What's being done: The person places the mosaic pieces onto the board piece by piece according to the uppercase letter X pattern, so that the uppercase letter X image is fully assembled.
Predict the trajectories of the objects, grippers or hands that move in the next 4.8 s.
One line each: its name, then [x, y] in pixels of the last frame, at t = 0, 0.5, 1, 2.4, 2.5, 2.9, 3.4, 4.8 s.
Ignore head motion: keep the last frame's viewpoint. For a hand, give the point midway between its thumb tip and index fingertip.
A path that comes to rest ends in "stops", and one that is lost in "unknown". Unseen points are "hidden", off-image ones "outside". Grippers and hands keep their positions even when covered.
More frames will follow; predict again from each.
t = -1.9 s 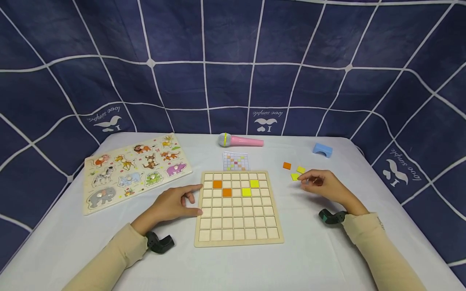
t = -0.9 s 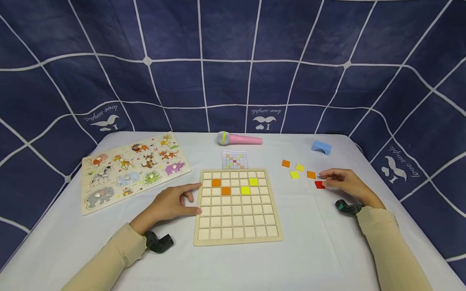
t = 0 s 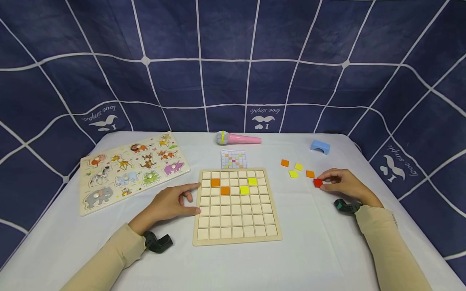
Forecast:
red square mosaic tile: [317, 183] [316, 180] [306, 180] [279, 190] [276, 189] [267, 189] [257, 191] [238, 198]
right hand: [320, 185] [318, 183] [308, 182] [279, 193] [277, 193] [267, 192] [256, 195] [238, 202]

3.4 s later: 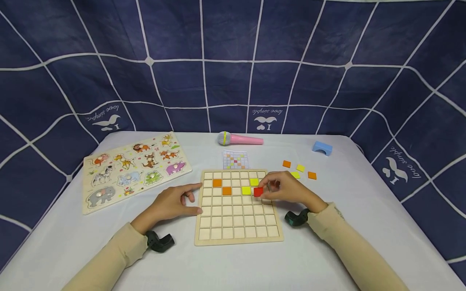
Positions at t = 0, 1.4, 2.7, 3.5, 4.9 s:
red square mosaic tile: [258, 192] [240, 198] stops
right hand: [258, 196] [239, 202] [239, 203] [264, 186] [297, 175]

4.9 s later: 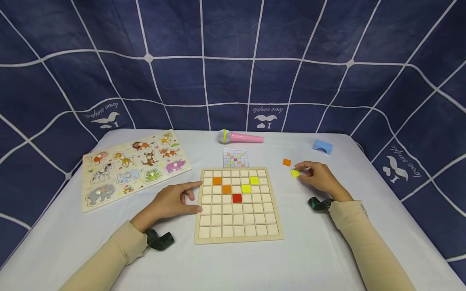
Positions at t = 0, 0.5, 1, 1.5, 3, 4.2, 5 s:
yellow square mosaic tile: [295, 173] [295, 175] [290, 180] [289, 180] [263, 191] [243, 198] [230, 207]
right hand: [297, 174] [296, 178] [291, 182] [290, 184] [264, 195] [242, 203] [231, 210]

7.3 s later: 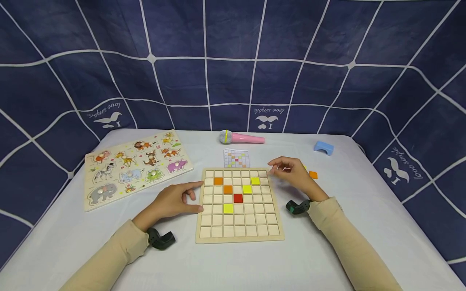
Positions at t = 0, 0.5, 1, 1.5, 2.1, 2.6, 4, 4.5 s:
orange square mosaic tile: [288, 163] [288, 163] [288, 163] [288, 164] [284, 166] [279, 168] [258, 189] [253, 198]
right hand: [269, 169] [282, 160] [288, 162] [288, 165] [286, 168] [281, 171] [259, 193] [254, 203]

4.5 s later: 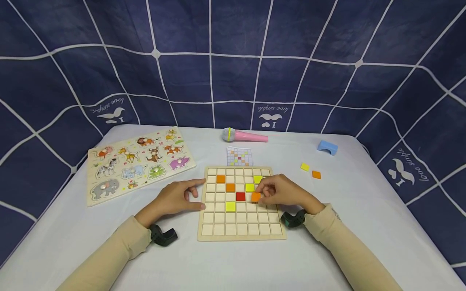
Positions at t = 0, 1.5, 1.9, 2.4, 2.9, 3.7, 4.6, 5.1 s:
orange square mosaic tile: [256, 197] [251, 206] stops
right hand: [256, 202] [252, 211] [256, 206] [268, 187] [290, 168] [311, 161] [307, 169] [309, 169]

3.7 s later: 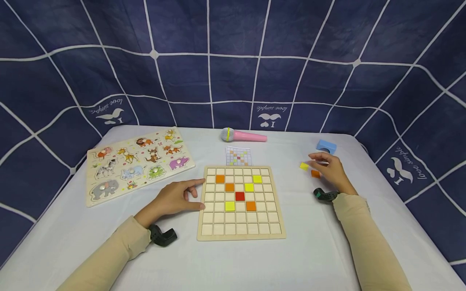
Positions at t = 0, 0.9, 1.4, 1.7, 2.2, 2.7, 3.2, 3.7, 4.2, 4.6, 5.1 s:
yellow square mosaic tile: [304, 167] [304, 166] [305, 166] [305, 164] [306, 159] [298, 158] [287, 162] [274, 168] [265, 175] [259, 179] [251, 186]
right hand: [310, 160] [306, 168] [308, 168] [308, 167] [309, 161] [300, 161] [289, 165] [276, 171] [266, 178] [260, 183] [253, 190]

